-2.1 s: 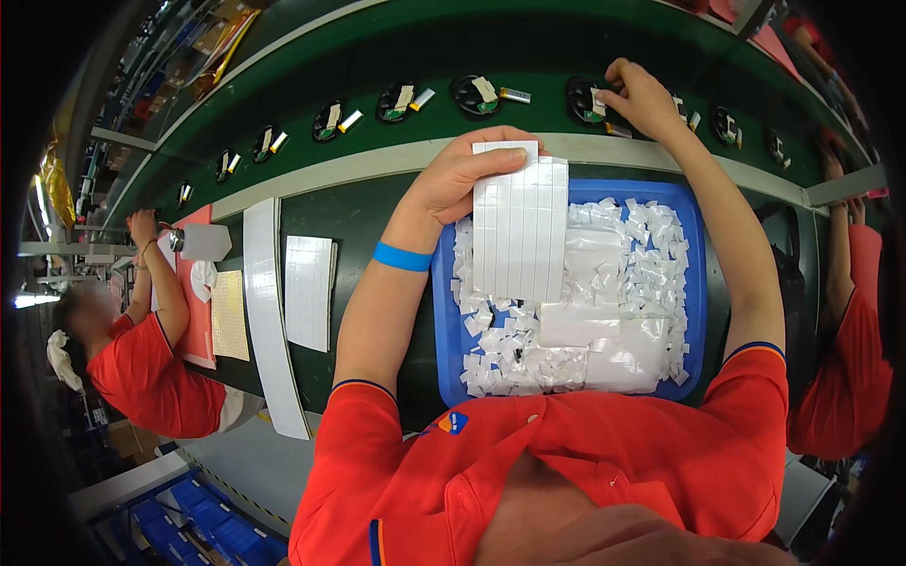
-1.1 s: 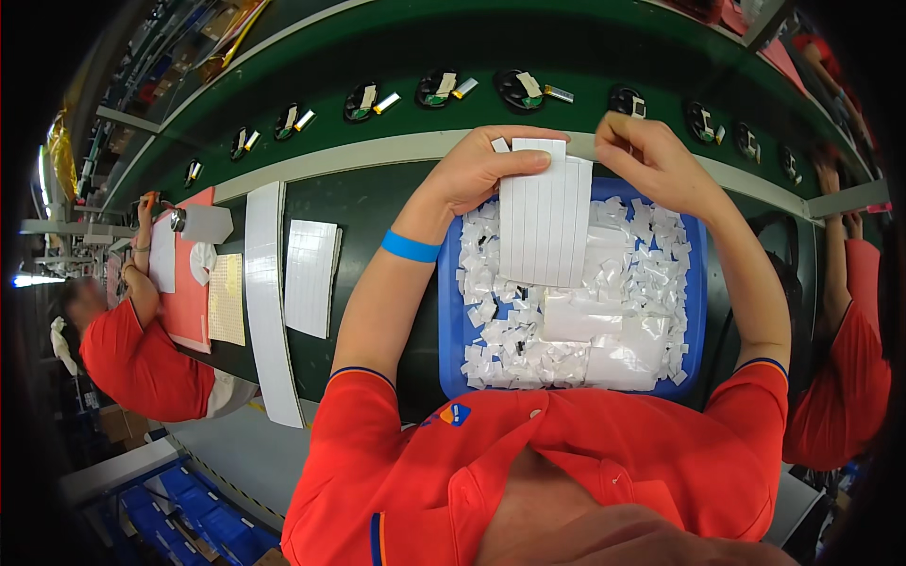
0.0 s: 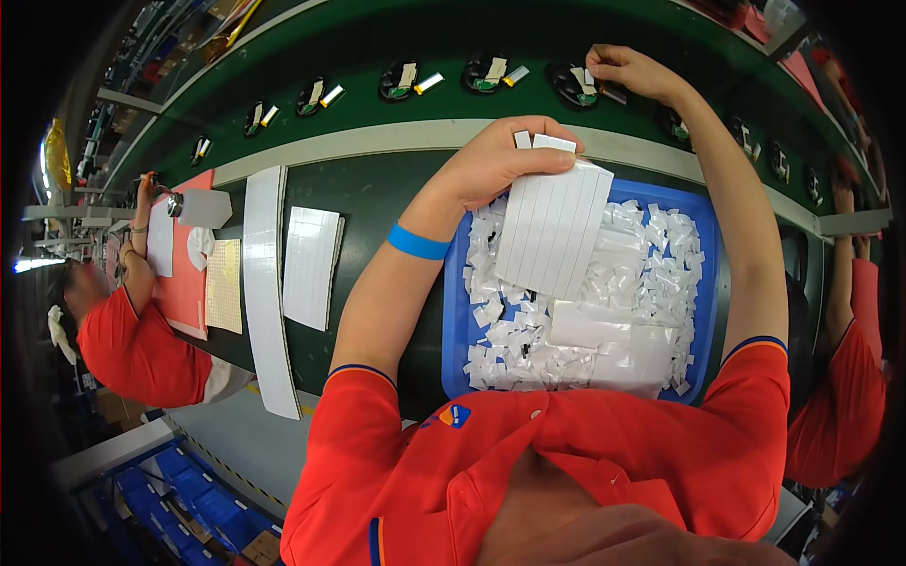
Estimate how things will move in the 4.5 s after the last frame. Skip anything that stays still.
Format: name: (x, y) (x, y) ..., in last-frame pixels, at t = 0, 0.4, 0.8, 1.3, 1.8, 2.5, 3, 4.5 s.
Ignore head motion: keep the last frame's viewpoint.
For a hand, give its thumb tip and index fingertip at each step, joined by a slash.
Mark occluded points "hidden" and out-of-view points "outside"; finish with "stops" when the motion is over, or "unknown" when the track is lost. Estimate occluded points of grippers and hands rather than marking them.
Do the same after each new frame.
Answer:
small white adhesive pad: (589, 76) (601, 82) (610, 84) (623, 88) (635, 94) hidden hidden hidden
small white adhesive pad: hidden hidden hidden hidden hidden (593, 57) (596, 76) hidden
right hand: (589, 71)/(597, 75) (600, 76)/(607, 79) (614, 79)/(622, 74) (632, 87)/(633, 81) (637, 152)/(656, 164) (602, 57)/(604, 55) (603, 70)/(601, 76) (660, 82)/(664, 91)

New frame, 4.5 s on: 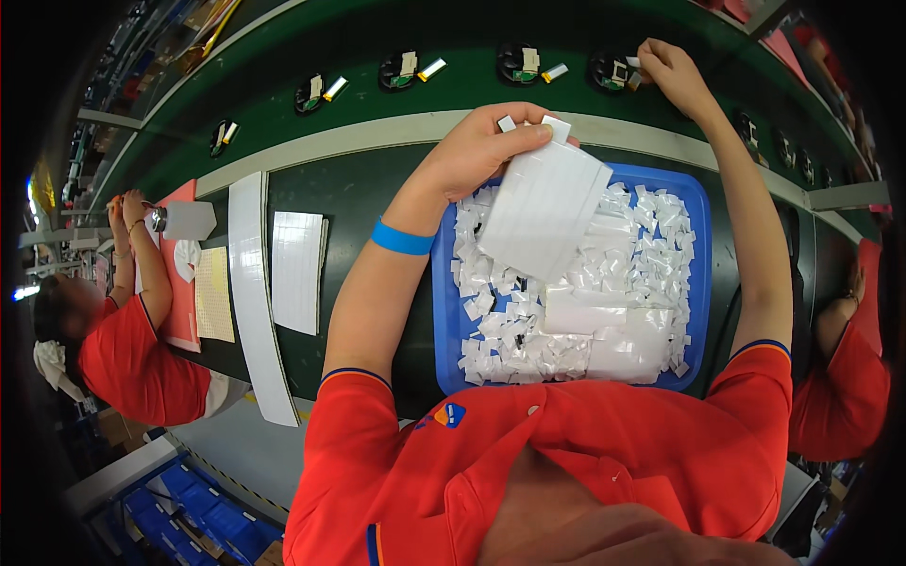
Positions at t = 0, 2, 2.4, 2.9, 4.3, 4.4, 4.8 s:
small white adhesive pad: hidden (594, 66) (606, 65) (627, 72) hidden hidden hidden
small white adhesive pad: hidden (551, 124) (551, 123) (557, 126) (563, 44) (563, 49) (569, 57)
right hand: (640, 61)/(644, 70) (600, 65)/(603, 59) (613, 68)/(615, 64) (642, 111)/(649, 119) (572, 41)/(569, 38) (567, 45)/(565, 44) (575, 51)/(574, 51)

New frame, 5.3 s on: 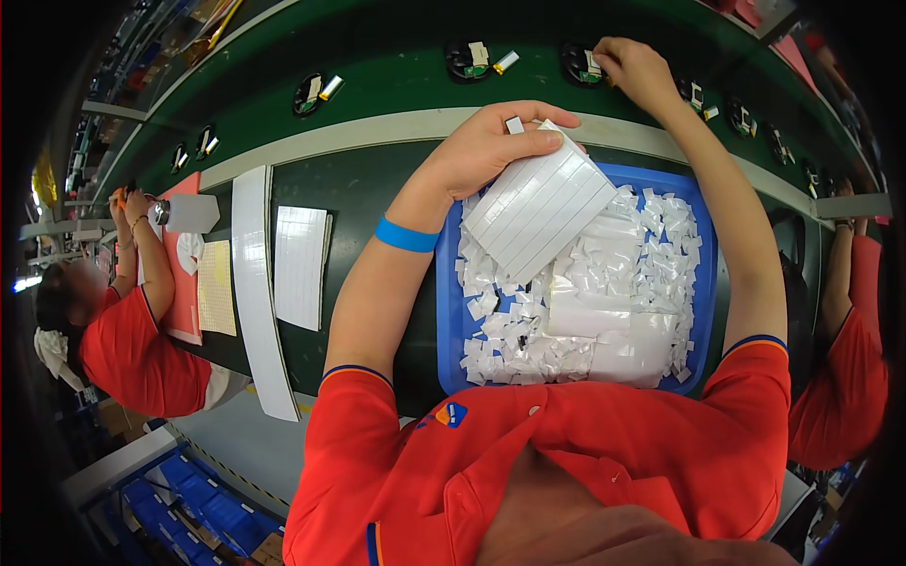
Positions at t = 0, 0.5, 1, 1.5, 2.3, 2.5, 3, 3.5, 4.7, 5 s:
white sheet of adhesive pads: (538, 204) (541, 202) (538, 204) (534, 208) (534, 208) (534, 209) (534, 208) (536, 208) (550, 184) (547, 179)
small white adhesive pad: (593, 61) (610, 62) (636, 73) (636, 73) hidden hidden hidden hidden hidden hidden
small white adhesive pad: (514, 126) (518, 125) (515, 129) (516, 134) (573, 44) (589, 42) (587, 57) (598, 61) (636, 72) (639, 72)
left hand: (563, 142)/(577, 127) (565, 141)/(580, 127) (564, 148)/(578, 123) (569, 159)/(571, 121) (568, 160)/(562, 104) (569, 162)/(568, 107) (565, 161)/(570, 110) (571, 160)/(573, 114) (571, 147)/(570, 126) (567, 142)/(565, 130)
right hand: (602, 57)/(601, 56) (617, 67)/(616, 61) (642, 103)/(657, 106) (545, 128)/(542, 115) (588, 48)/(594, 47) (594, 40)/(600, 40) (592, 52)/(596, 50) (603, 58)/(608, 57) (642, 65)/(643, 71) (646, 69)/(650, 73)

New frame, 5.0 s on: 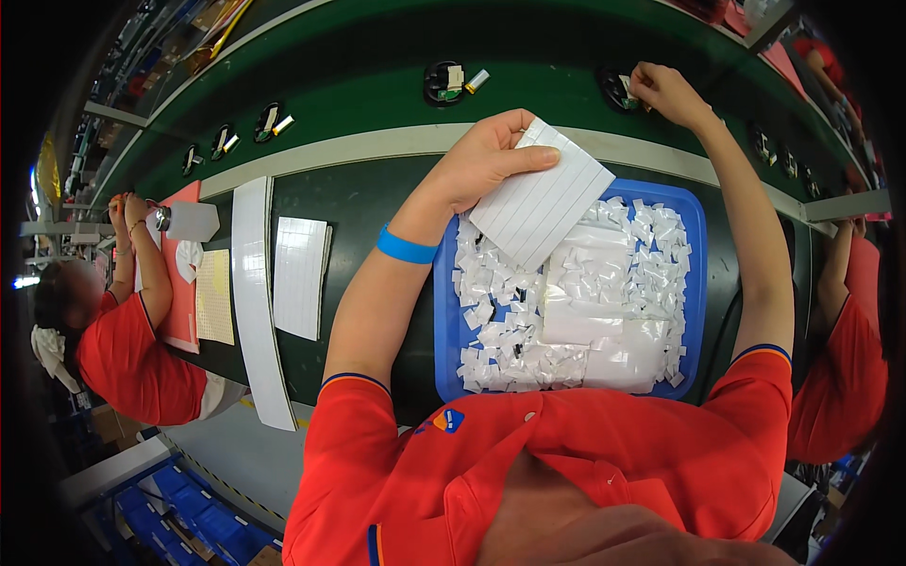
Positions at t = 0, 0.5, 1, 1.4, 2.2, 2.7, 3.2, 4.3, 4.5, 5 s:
white sheet of adhesive pads: (539, 192) (541, 191) (558, 181) (564, 189) (544, 198) (541, 205) (548, 207) (530, 201) (547, 196) (554, 196)
small white adhesive pad: (627, 86) (664, 97) (664, 97) (664, 97) (664, 97) (664, 97) (664, 97) hidden hidden hidden
left hand: (558, 156)/(556, 145) (555, 151)/(556, 140) (572, 148)/(561, 122) (580, 171)/(563, 141) (577, 164)/(563, 142) (557, 157)/(549, 140) (572, 183)/(568, 158) (556, 154)/(552, 140) (560, 163)/(560, 138) (559, 163)/(558, 131)
right hand: (635, 83)/(639, 87) (658, 104)/(660, 104) (601, 173)/(598, 160) (609, 181)/(612, 181) (614, 173)/(619, 155) (615, 169)/(612, 177) (605, 182)/(600, 194) (619, 72)/(619, 75) (608, 72)/(608, 78) (617, 83)/(623, 89)

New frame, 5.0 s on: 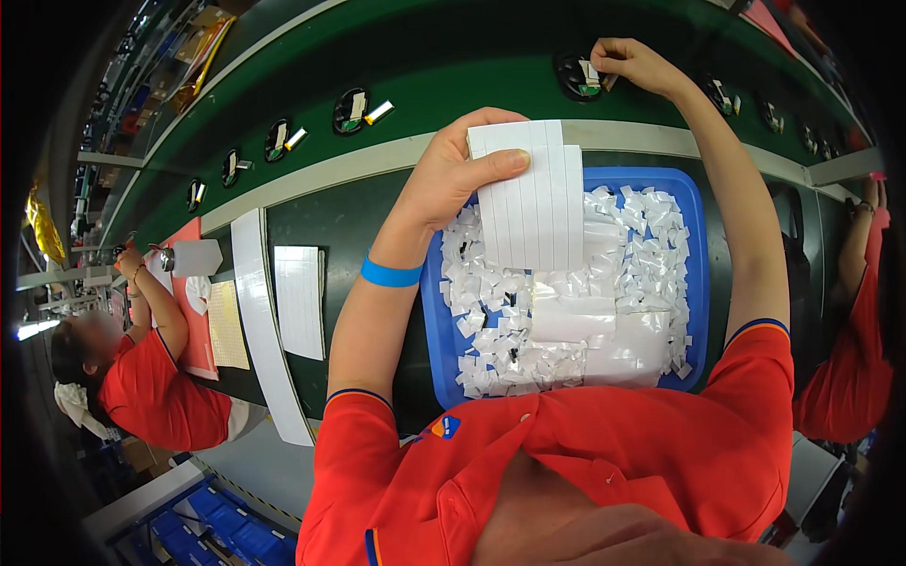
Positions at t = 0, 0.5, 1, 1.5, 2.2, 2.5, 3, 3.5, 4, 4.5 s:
white sheet of adhesive pads: (529, 195) (530, 194) (528, 170) (552, 167) (557, 226) (550, 219) (524, 225) (492, 203) (489, 194) (509, 192)
small white adhesive pad: (590, 74) (605, 73) (614, 71) (674, 87) (674, 87) (674, 87) (674, 87) (674, 87) hidden hidden
left hand: (529, 161)/(527, 126) (533, 160)/(530, 129) (532, 161)/(527, 120) (546, 193)/(584, 185) (541, 220)/(550, 182) (548, 224)/(557, 189) (528, 216)/(532, 184) (507, 162)/(503, 145) (497, 150)/(498, 130) (515, 176)/(513, 137)
right hand: (593, 63)/(600, 69) (612, 64)/(617, 59) (624, 72)/(626, 69) (660, 134)/(665, 140) (606, 206)/(589, 199) (603, 182)/(602, 203) (564, 185)/(564, 202) (547, 150)/(552, 140) (500, 54)/(503, 58) (509, 61)/(512, 65)

